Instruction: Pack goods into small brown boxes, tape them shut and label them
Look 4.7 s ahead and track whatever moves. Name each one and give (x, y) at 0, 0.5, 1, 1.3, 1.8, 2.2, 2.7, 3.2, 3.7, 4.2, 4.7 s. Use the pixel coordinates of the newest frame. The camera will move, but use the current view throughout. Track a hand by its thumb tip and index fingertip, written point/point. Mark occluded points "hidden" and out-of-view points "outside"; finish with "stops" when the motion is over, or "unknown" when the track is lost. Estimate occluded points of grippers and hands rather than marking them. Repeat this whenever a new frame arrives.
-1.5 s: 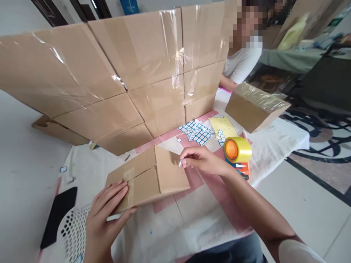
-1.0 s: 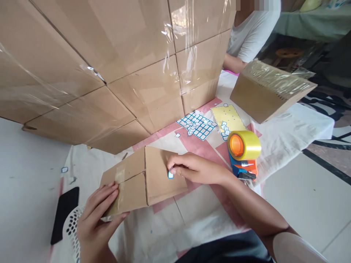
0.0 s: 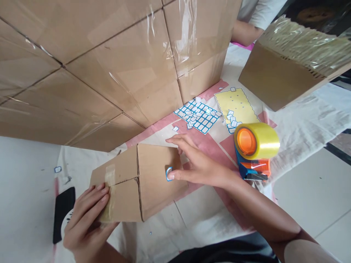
small white label with blue border: (169, 174) (170, 173) (168, 175) (171, 174) (172, 174) (175, 175) (177, 174) (179, 173) stops
left hand: (121, 205)/(107, 197) (121, 204)/(108, 197) (121, 205)/(110, 198) (123, 204)/(111, 197) (123, 204)/(114, 195) (126, 204)/(117, 195) (126, 204)/(119, 195) (131, 203)/(125, 194) (133, 201)/(129, 194) (131, 203)/(127, 195) (131, 204)/(128, 193)
right hand: (167, 179)/(165, 150) (167, 174)/(163, 151) (165, 176)/(163, 151) (168, 176)/(166, 153) (173, 178)/(166, 152) (176, 178)/(167, 155) (180, 178)/(168, 155) (184, 176)/(167, 153) (182, 170)/(168, 149) (179, 167)/(168, 147) (177, 167)/(168, 149)

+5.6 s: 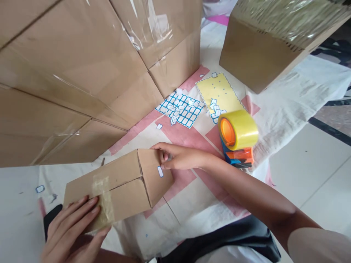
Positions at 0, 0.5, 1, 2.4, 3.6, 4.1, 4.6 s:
small brown cardboard box: (120, 190) (104, 214) hidden (318, 76) (273, 45) (242, 29) (242, 29)
colorful printed snack packet: hidden hidden hidden hidden (47, 157) (47, 157) (35, 151)
small white label with blue border: (161, 172) (160, 197) hidden hidden hidden hidden hidden
right hand: (161, 168)/(149, 155) (155, 185)/(145, 164) outside (305, 118)/outside (265, 83)/(303, 62) (147, 122)/(159, 117) (30, 169)/(29, 158)

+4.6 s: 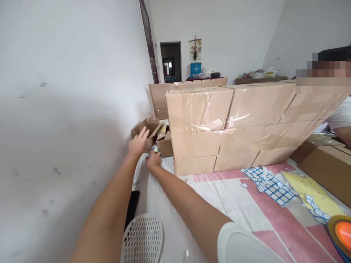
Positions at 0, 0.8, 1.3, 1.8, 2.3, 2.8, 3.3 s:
small brown cardboard box: (147, 132) (134, 159) (221, 260) outside outside outside outside
colorful printed snack packet: (155, 150) (208, 191) hidden outside outside hidden hidden
left hand: (144, 143)/(149, 132) (100, 157)/(103, 148) outside outside outside outside outside
right hand: (148, 158)/(150, 151) (225, 181)/(219, 177) unknown

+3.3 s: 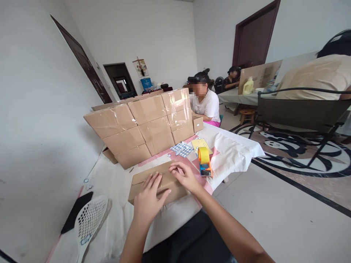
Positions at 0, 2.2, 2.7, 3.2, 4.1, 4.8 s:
small brown cardboard box: (158, 186) (154, 176) stops
orange and blue tape dispenser with yellow tape roll: (205, 161) (199, 169) (215, 248) outside (197, 159) (203, 157)
strip of clear tape: hidden (192, 205) hidden hidden (154, 229) (159, 228)
left hand: (167, 189)/(163, 176) (188, 204)/(189, 205) outside (144, 237)/(142, 241) (153, 228)/(152, 235) (157, 227)/(155, 234)
right hand: (173, 172)/(171, 169) (211, 154)/(200, 152) (217, 199)/(224, 256) (262, 218)/outside (190, 152)/(196, 148) (198, 150)/(201, 144)

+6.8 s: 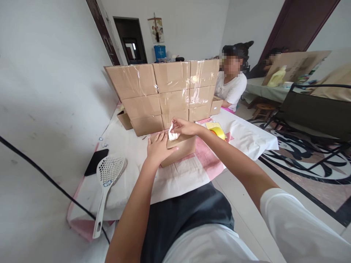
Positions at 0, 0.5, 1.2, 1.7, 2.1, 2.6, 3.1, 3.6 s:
right hand: (171, 133)/(172, 126) (175, 140)/(170, 130) (176, 139)/(170, 130) (177, 140)/(171, 131) (177, 140)/(171, 131) (172, 132)/(172, 131) (171, 132)/(176, 124) (188, 127)/(191, 130)

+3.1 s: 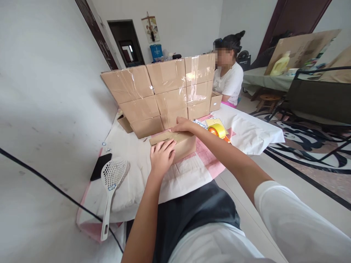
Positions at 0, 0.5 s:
left hand: (173, 150)/(176, 142) (177, 145)/(170, 132)
right hand: (170, 132)/(175, 124) (187, 126)/(191, 129)

